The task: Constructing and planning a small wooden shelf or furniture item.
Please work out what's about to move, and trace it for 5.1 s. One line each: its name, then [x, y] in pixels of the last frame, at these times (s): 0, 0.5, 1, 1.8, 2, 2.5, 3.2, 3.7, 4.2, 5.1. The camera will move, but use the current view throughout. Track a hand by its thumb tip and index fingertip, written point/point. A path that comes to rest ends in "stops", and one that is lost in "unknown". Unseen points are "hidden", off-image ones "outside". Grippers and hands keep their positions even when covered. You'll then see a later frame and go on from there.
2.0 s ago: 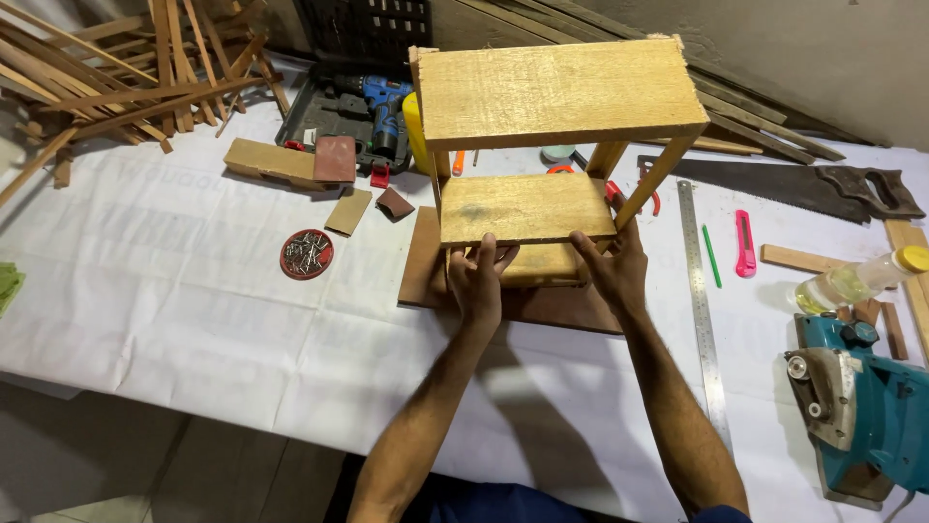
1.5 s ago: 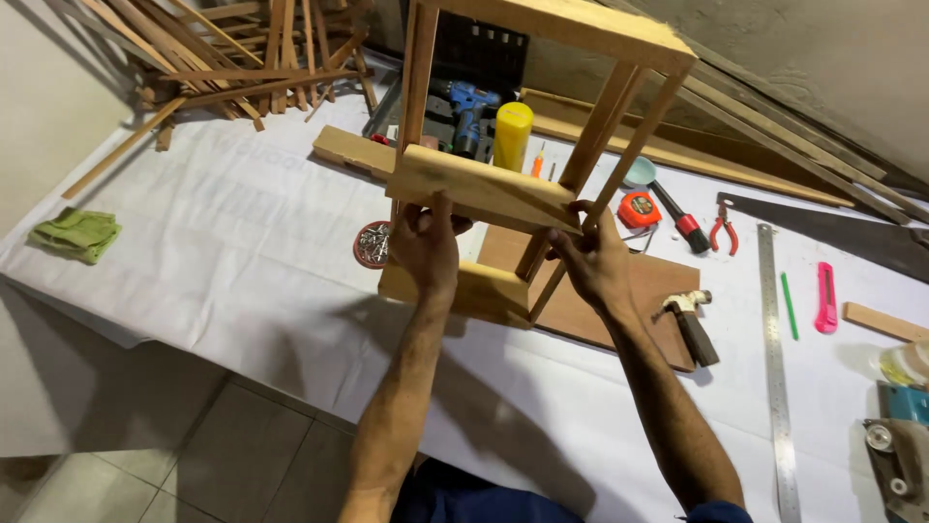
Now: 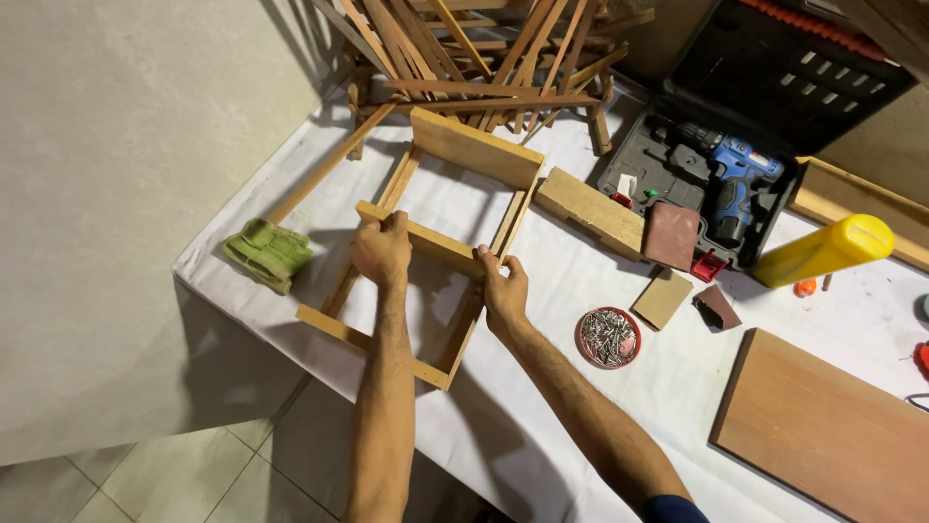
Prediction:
small wooden shelf: [428, 244] [428, 245] [415, 241] [373, 231] stops
red dish of nails: [608, 337] [608, 337] [608, 337] [619, 354] [638, 359] [792, 381] [895, 328] [891, 317] stops
orange tape measure: [923, 360] [923, 360] [923, 360] [923, 360] [923, 360] [923, 360] [923, 360] outside stops
left hand: [402, 210]/[399, 234] [485, 256]/[453, 228] [489, 276]/[492, 254] [621, 385]/[627, 312] [655, 392]/[649, 322] [789, 417]/[809, 353] [889, 362]/[893, 325] outside outside outside
right hand: [484, 249]/[484, 260] [496, 252]/[486, 266] [502, 267]/[495, 273] [631, 326]/[636, 316] [654, 360]/[660, 350] [813, 391]/[800, 385] [914, 350]/[900, 347] outside outside outside

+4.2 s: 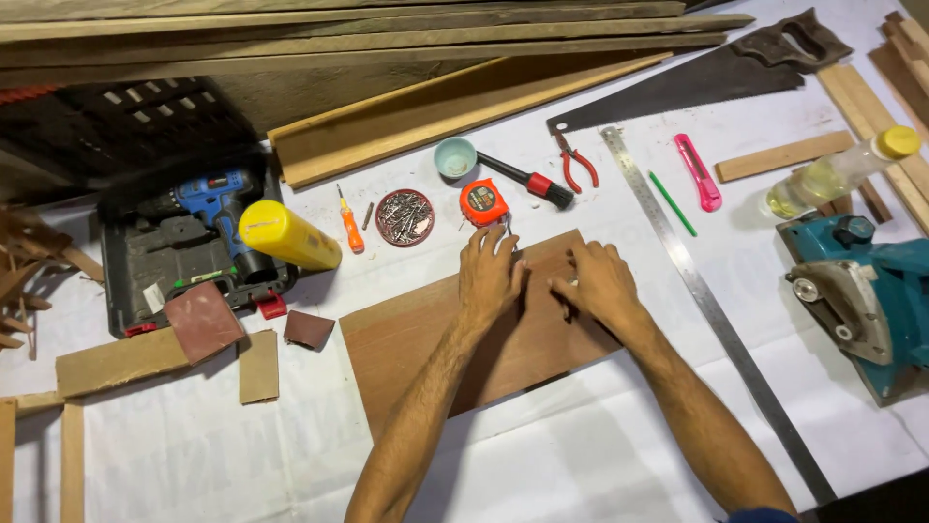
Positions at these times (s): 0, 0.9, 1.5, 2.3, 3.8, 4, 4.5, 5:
claw hammer: [588, 291] [624, 230] [619, 227] [644, 239] stops
black and red brush: [528, 180] [534, 171] [540, 174] [563, 184] stops
small dark folded sandpaper: [308, 330] [308, 330] [308, 330] [322, 325] [324, 337] [326, 339] [311, 348] [311, 348]
reddish sandpaper sheet: [203, 321] [203, 321] [203, 321] [203, 321] [330, 322] [338, 322] [336, 327] [328, 338]
tan sandpaper piece: [258, 366] [258, 366] [258, 366] [258, 366] [260, 349] [277, 350] [263, 350] [268, 357]
wide brown wooden board: [479, 334] [479, 334] [479, 334] [479, 334] [479, 334] [479, 334] [479, 334] [495, 318]
left hand: [521, 262]/[513, 234] [575, 201]/[559, 174] [582, 218]/[561, 185] [335, 357]/[313, 336] [280, 367]/[261, 356] [280, 375]/[268, 360] [291, 362]/[276, 349] [469, 318]/[434, 282]
right hand: [552, 286]/[572, 254] [618, 234]/[630, 212] [611, 234]/[628, 204] [369, 353]/[359, 330] [322, 338]/[329, 307] [325, 338]/[332, 308] [323, 342]/[325, 308] [560, 301]/[601, 263]

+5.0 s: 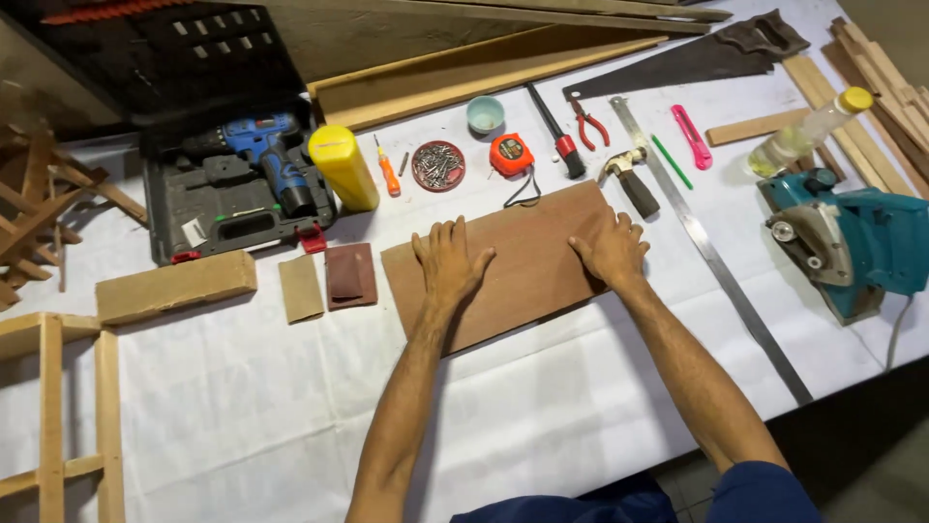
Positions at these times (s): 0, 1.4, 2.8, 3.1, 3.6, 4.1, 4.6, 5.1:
wide brown wooden board: [508, 266] [507, 307] stops
light wooden strip: [830, 150] [830, 150] [876, 141] [875, 137] [898, 131] [901, 133] [909, 137] outside
left hand: [493, 253]/[460, 221] [798, 254]/[798, 226] [910, 213]/[892, 193] [901, 209]/[886, 192] [903, 203]/[898, 175] [896, 207]/[915, 168] [913, 199]/[918, 164] outside
right hand: [570, 244]/[606, 210] [812, 258]/[829, 209] [915, 203]/[924, 183] [911, 196]/[925, 173] outside outside outside outside

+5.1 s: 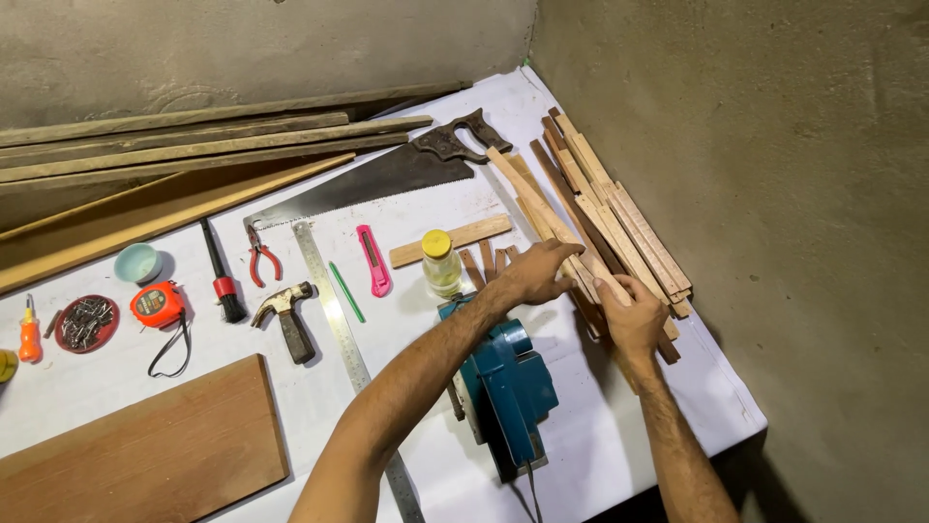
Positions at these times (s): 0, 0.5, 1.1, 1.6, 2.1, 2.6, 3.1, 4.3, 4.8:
light wooden strip: [559, 225] [543, 225] [261, 346] [79, 472] [88, 472] [84, 475] [99, 474] stops
teal electric planer: [501, 385] [501, 385] [501, 385] [501, 385] [501, 385] [501, 385] [501, 385] [480, 380] [476, 391]
left hand: [572, 286]/[580, 248] [564, 266]/[577, 235] [338, 343]/[326, 327] [176, 441]/[165, 430] [163, 447]/[150, 435] [164, 446]/[152, 433] [283, 417]/[278, 395] [452, 405]/[454, 354] [432, 407]/[431, 355]
right hand: [600, 283]/[612, 282] [614, 299]/[628, 290] [405, 353]/[418, 319] [232, 427]/[218, 409] [210, 429]/[192, 418] [209, 428]/[197, 409] [312, 397]/[301, 367] [450, 379]/[459, 377] [439, 394]/[445, 396]

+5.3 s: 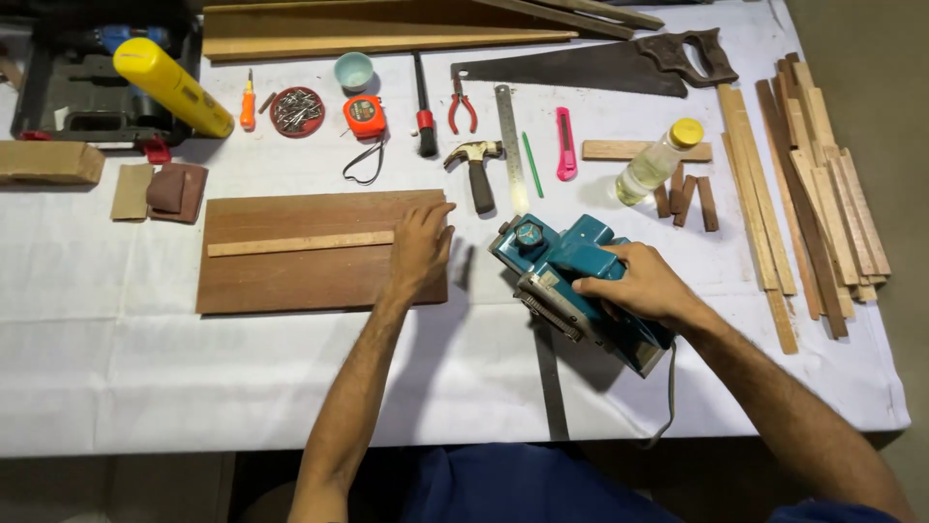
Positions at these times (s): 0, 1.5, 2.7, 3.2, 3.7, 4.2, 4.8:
light wooden strip: [322, 243] [334, 237] [310, 235] [275, 233] [247, 236] [403, 242] [393, 241]
teal electric planer: [584, 288] [448, 239] [387, 233] [349, 231] [305, 234] [289, 233] [289, 231]
left hand: [451, 230]/[451, 205] [362, 231]/[363, 225] [257, 236]/[248, 228] [204, 232]/[212, 219] [202, 231]/[211, 217] [196, 231]/[202, 216] [195, 231]/[197, 217]
right hand: [580, 287]/[583, 282] [455, 235]/[454, 225] [385, 230]/[390, 217] [346, 230]/[355, 214] [296, 238]/[308, 224] [276, 233]/[289, 223] [270, 229]/[284, 214]

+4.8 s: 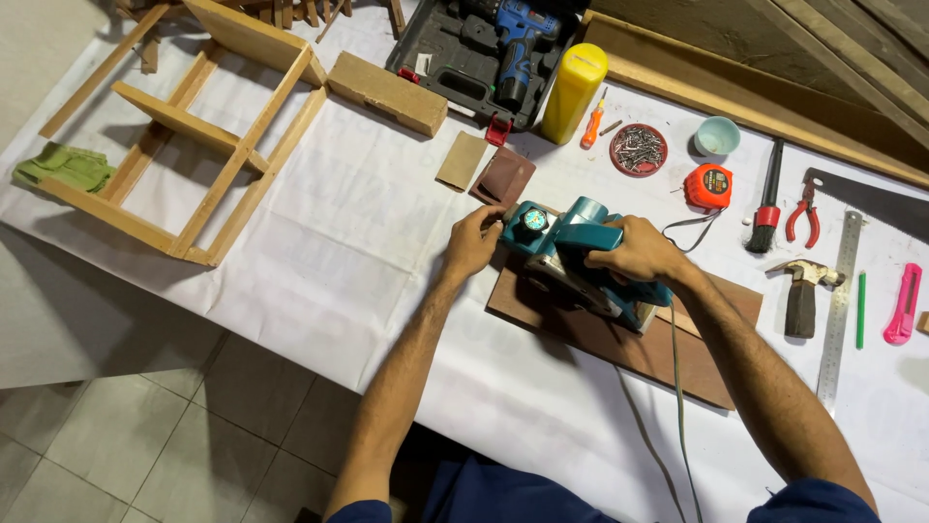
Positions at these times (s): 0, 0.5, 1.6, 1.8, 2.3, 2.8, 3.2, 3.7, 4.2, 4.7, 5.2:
light wooden strip: [682, 320] [673, 322] [614, 297] [624, 305] [624, 306] [635, 308] [625, 300] [615, 303] [604, 287] [567, 267] [540, 256]
teal electric planer: [584, 261] [579, 263] [848, 411] [867, 417] [823, 398] [784, 377] [764, 362] [748, 360] [729, 352] [675, 327] [635, 303]
left hand: [500, 223]/[503, 209] [495, 230]/[497, 216] [636, 309]/[639, 301] [639, 310]/[641, 305] [637, 313]/[639, 307] [637, 309]/[640, 302] [630, 309]/[637, 299] [571, 273]/[551, 251] [539, 262]/[539, 242] [523, 252]/[530, 240] [519, 242]/[525, 228]
right hand: [591, 263]/[596, 249] [582, 258]/[589, 254] [870, 423]/[870, 416] [896, 431]/[896, 425] [861, 414]/[844, 387] [819, 382]/[802, 363] [792, 368]/[774, 346] [778, 364]/[761, 346] [759, 362]/[747, 340] [700, 327]/[698, 316] [655, 300]/[659, 299]

